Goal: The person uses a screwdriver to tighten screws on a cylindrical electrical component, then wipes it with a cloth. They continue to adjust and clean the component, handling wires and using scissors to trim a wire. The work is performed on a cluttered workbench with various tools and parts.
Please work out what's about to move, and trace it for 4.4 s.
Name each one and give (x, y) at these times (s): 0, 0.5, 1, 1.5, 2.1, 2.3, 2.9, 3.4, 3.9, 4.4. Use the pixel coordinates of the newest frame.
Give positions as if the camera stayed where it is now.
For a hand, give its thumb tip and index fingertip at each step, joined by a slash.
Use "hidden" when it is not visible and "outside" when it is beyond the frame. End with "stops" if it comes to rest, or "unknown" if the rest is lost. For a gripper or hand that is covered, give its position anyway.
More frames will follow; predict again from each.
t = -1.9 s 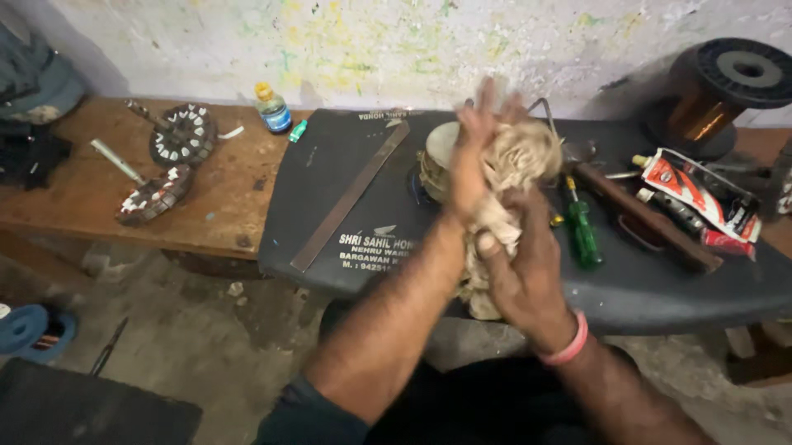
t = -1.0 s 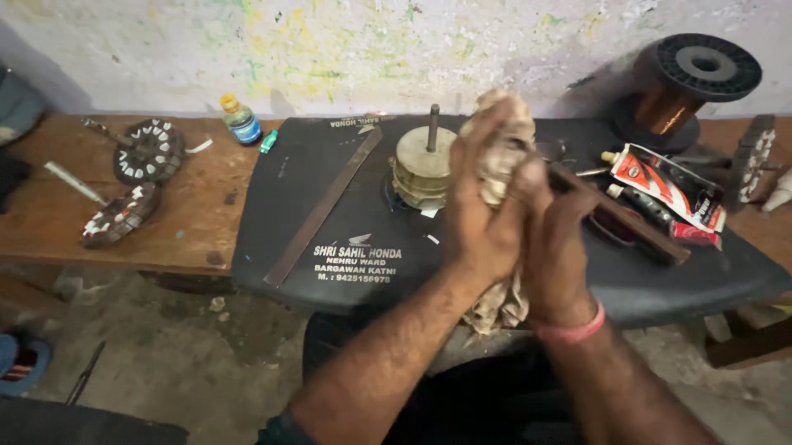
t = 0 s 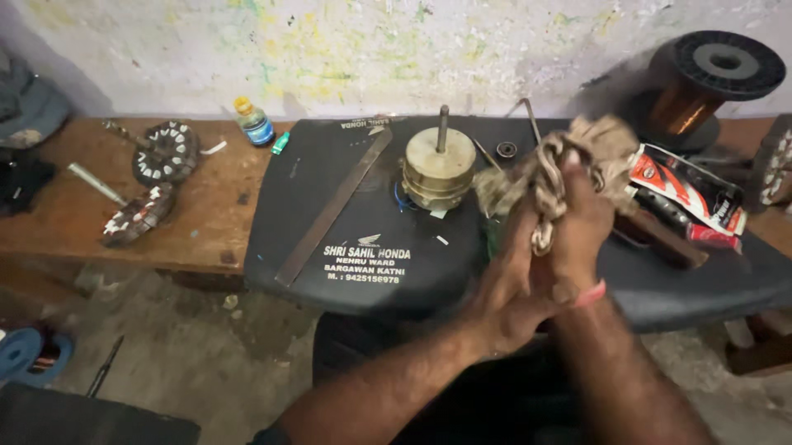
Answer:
dirty beige cloth: (563, 167) (459, 100) (455, 140) (555, 86) (406, 151) (453, 173) (451, 152) (462, 151) (439, 209) (461, 151)
cylindrical metal motor with shaft: (438, 168) (437, 156) (431, 153) (434, 153) (437, 158) (429, 159) (428, 163) (434, 163) (437, 153) hidden
left hand: (559, 296)/(539, 192) (459, 196)/(400, 111) (457, 197)/(395, 117) (455, 198)/(393, 112) (434, 190)/(417, 138) (445, 202)/(406, 136) (452, 198)/(408, 133) (451, 196)/(410, 132) (443, 191)/(408, 132) (437, 184)/(433, 156)
right hand: (574, 158)/(551, 153) (463, 132)/(450, 103) (463, 176)/(463, 166) (523, 125)/(524, 107) (411, 178)/(406, 157) (473, 193)/(447, 166) (461, 156)/(438, 132) (443, 145)/(444, 124) (427, 189)/(416, 172) (392, 164)/(400, 160)

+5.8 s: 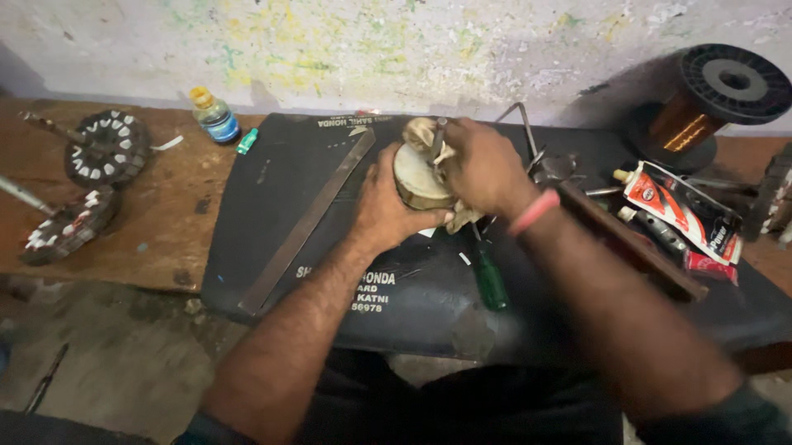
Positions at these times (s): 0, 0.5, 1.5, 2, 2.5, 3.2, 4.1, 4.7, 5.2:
dirty beige cloth: (436, 151) (430, 219) (387, 215) (369, 249) (364, 187) (374, 177) (365, 245) (365, 217) (364, 246)
cylindrical metal motor with shaft: (423, 177) (411, 183) (437, 187) (437, 185) stops
left hand: (446, 215)/(403, 142) (390, 238)/(350, 174) (423, 147)/(435, 139) (405, 198)/(425, 156) (407, 230)/(414, 176) (392, 232)/(413, 178) (421, 205)/(423, 136) (410, 214)/(415, 150) (424, 203)/(415, 136)
right hand: (446, 157)/(432, 133) (433, 223)/(424, 181) (420, 233)/(455, 141) (419, 234)/(455, 143) (421, 231)/(455, 144) (416, 229)/(454, 142) stops

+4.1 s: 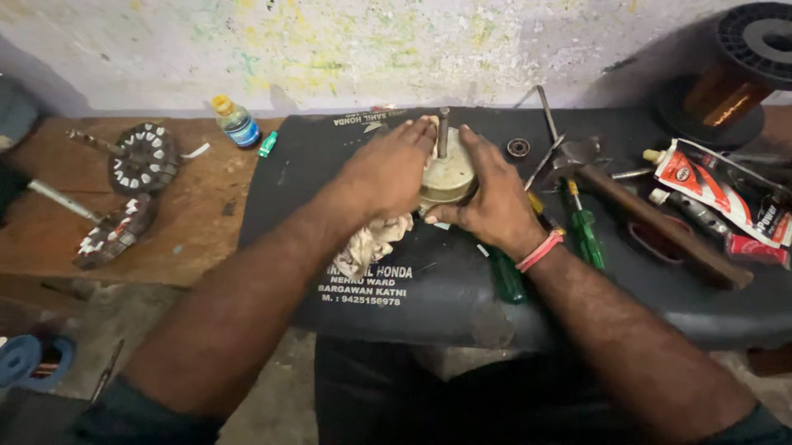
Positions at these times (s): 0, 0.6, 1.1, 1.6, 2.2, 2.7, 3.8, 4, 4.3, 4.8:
dirty beige cloth: (377, 232) (377, 205) (376, 235) (350, 216) (397, 247) (398, 238) (369, 234) (345, 226) (313, 206) (313, 206)
left hand: (433, 191)/(433, 120) (422, 200)/(424, 135) (436, 188)/(425, 120) (330, 181)/(331, 141) (453, 197)/(422, 117) (384, 187)/(403, 156) (348, 227)/(361, 189) (341, 173)/(309, 98) (429, 149)/(431, 102) (454, 142)/(427, 135)
right hand: (430, 221)/(465, 127) (430, 217)/(465, 123) (426, 218)/(463, 125) (429, 220)/(466, 128) (439, 207)/(464, 127) (431, 215)/(468, 127) (425, 219)/(483, 125) stops

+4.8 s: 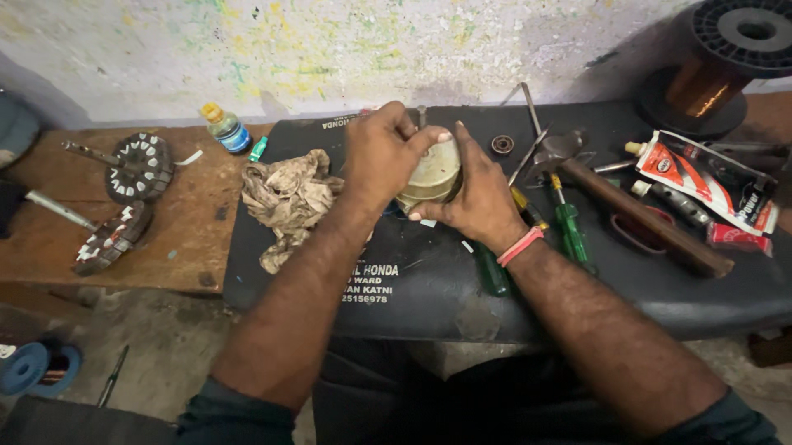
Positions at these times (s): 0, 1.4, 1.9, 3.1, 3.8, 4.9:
left hand: (440, 139)/(414, 134) (433, 133)/(439, 98) (435, 137)/(424, 104) (437, 137)/(427, 94) (503, 265)/(494, 240) (412, 188)/(395, 126)
right hand: (413, 218)/(464, 125) (413, 219)/(457, 124) (412, 218)/(460, 125) (412, 221)/(460, 126) (415, 218)/(460, 124) (507, 252)/(475, 232)

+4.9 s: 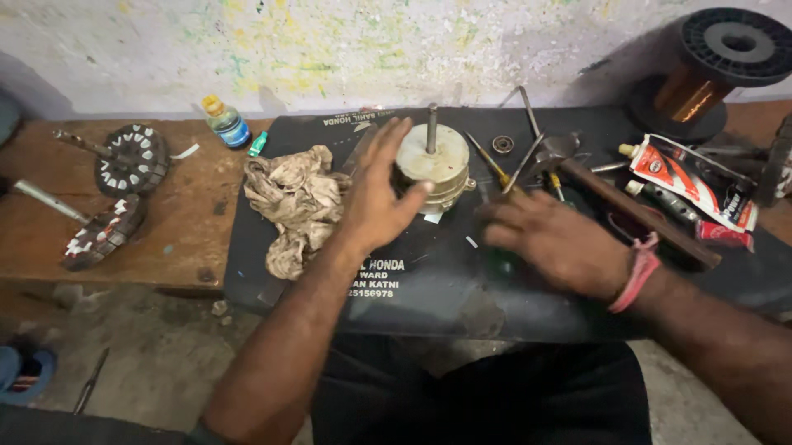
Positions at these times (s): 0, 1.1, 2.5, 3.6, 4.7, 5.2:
cylindrical metal motor with shaft: (433, 166) (424, 153) (423, 153) (420, 154) (419, 150) (437, 164)
green-handled screwdriver: (497, 247) (489, 110) (492, 115) (492, 116) (485, 102) (511, 112)
left hand: (419, 185)/(405, 123) (474, 161)/(475, 145) (478, 165)/(469, 154) (480, 156)/(469, 155) (475, 156)/(469, 153) (438, 167)/(425, 117)
right hand: (513, 249)/(484, 229) (485, 129)/(472, 64) (488, 130)/(480, 80) (482, 57)/(474, 94) (450, 65)/(480, 87) (474, 103)/(506, 78)

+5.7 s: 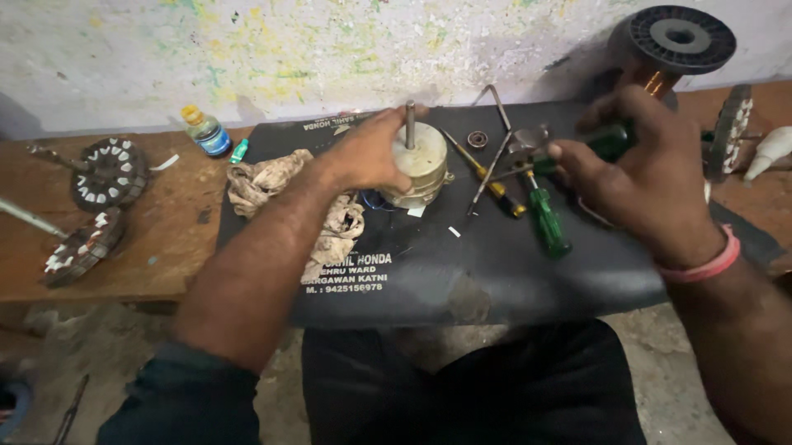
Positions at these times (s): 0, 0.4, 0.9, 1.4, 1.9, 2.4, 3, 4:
cylindrical metal motor with shaft: (416, 163) (413, 159) (405, 155) (401, 155) (399, 154) (401, 143) (396, 143) (410, 152)
green-handled screwdriver: (572, 153) (554, 139) (468, 113) (456, 112) (447, 120) (448, 118) (449, 118) (467, 108)
left hand: (408, 192)/(426, 107) (442, 156)/(376, 118) (449, 165)/(452, 152) (446, 164)/(446, 153) (453, 161)/(447, 153) (449, 162)/(448, 155) (451, 160)/(448, 151) (432, 161)/(432, 140)
right hand: (555, 146)/(590, 126) (532, 137)/(565, 107) (463, 128)/(454, 91) (452, 127)/(445, 88) (426, 85)/(433, 99) (410, 82)/(452, 88) (418, 67)/(464, 79) (433, 50)/(465, 67)

